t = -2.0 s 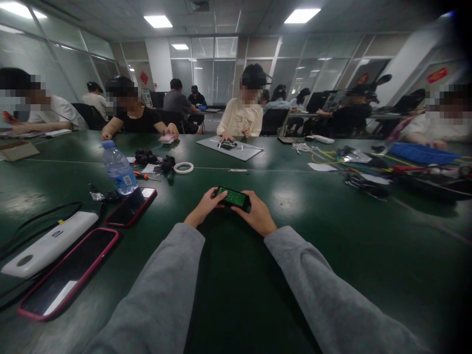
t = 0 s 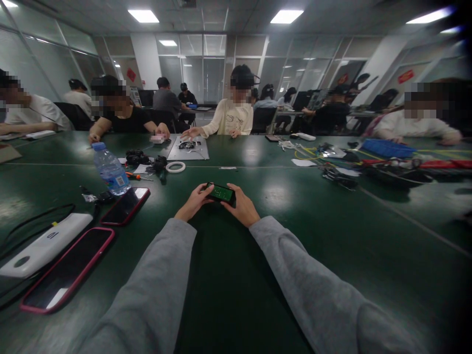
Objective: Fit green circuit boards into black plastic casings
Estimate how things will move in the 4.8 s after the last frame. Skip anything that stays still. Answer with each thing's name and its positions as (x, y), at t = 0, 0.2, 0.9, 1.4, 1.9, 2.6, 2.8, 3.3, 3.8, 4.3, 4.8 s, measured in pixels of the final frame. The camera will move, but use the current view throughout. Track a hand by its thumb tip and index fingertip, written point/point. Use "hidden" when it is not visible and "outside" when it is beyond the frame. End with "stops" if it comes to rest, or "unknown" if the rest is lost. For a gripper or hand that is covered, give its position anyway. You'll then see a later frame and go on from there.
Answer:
left hand: (213, 187)/(213, 183) (214, 188)/(214, 183) (215, 190)/(214, 183) (216, 192)/(214, 183) (218, 195)/(214, 183) (216, 191)/(214, 183) (220, 195)/(215, 183) (222, 197)/(216, 184) (220, 193)/(216, 184) (213, 187)/(215, 182) (211, 186)/(215, 184)

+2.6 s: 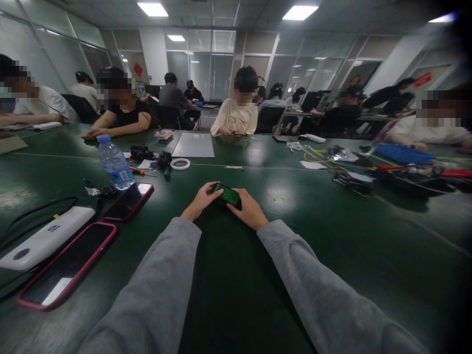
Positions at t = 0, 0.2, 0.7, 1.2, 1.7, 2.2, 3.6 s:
left hand: (223, 191)/(220, 183) (226, 195)/(221, 183) (229, 197)/(223, 184) (227, 193)/(222, 184) (220, 186)/(221, 182) (218, 185)/(221, 184) (216, 188)/(214, 190)

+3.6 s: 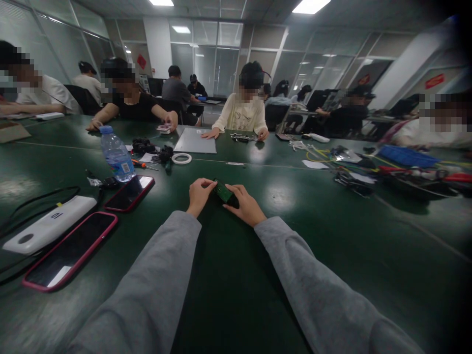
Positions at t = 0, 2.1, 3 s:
green circuit board: (224, 193) (219, 193) (291, 194)
black plastic casing: (232, 199) (374, 214) (374, 214)
left hand: (217, 183)/(215, 185) (213, 179)/(211, 183) (200, 174)/(207, 179)
right hand: (228, 205)/(227, 186) (296, 194)/(300, 185) (285, 197)/(295, 185)

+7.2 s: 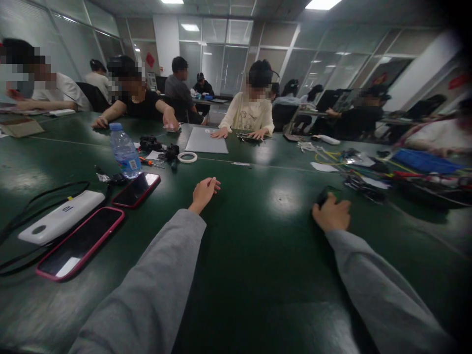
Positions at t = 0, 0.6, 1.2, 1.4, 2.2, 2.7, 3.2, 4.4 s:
green circuit board: hidden (222, 190) (222, 186) (227, 194) (229, 199) (235, 185) (238, 187) (236, 189)
black plastic casing: hidden (223, 194) (224, 190) (230, 196) (229, 202) (236, 190) (240, 191) (241, 195)
left hand: (215, 178)/(219, 185) (209, 173)/(217, 179) (212, 173)/(219, 179) (215, 174)/(223, 181) (224, 182)/(219, 187) (221, 179)/(219, 183) (226, 183)/(226, 194) (225, 188)/(222, 185)

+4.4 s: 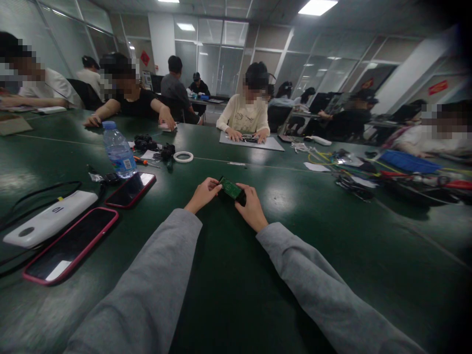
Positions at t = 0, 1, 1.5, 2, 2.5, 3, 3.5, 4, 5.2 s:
right hand: (239, 202)/(237, 185) (229, 202)/(232, 186) (236, 195)/(237, 187) (239, 193)/(239, 187) (241, 193)/(240, 187) (240, 193)/(239, 188) (239, 193)/(239, 188) (238, 194)/(238, 188) (236, 196)/(237, 189)

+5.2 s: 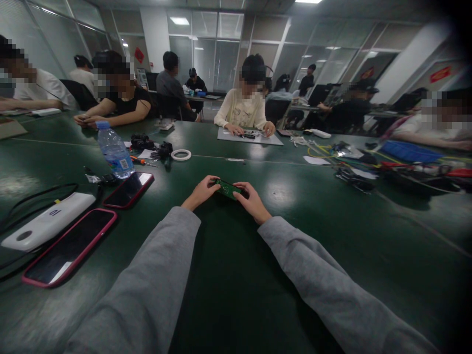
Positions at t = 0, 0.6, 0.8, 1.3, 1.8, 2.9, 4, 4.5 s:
left hand: (220, 186)/(220, 179) (220, 186)/(218, 179) (218, 186)/(217, 180) (216, 185)/(215, 185) (213, 183)/(213, 184) (228, 201)/(215, 172) unknown
right hand: (234, 193)/(235, 186) (232, 195)/(234, 185) (231, 194)/(232, 186) (231, 193)/(231, 185) (235, 189)/(237, 182) (251, 184)/(247, 185) unknown

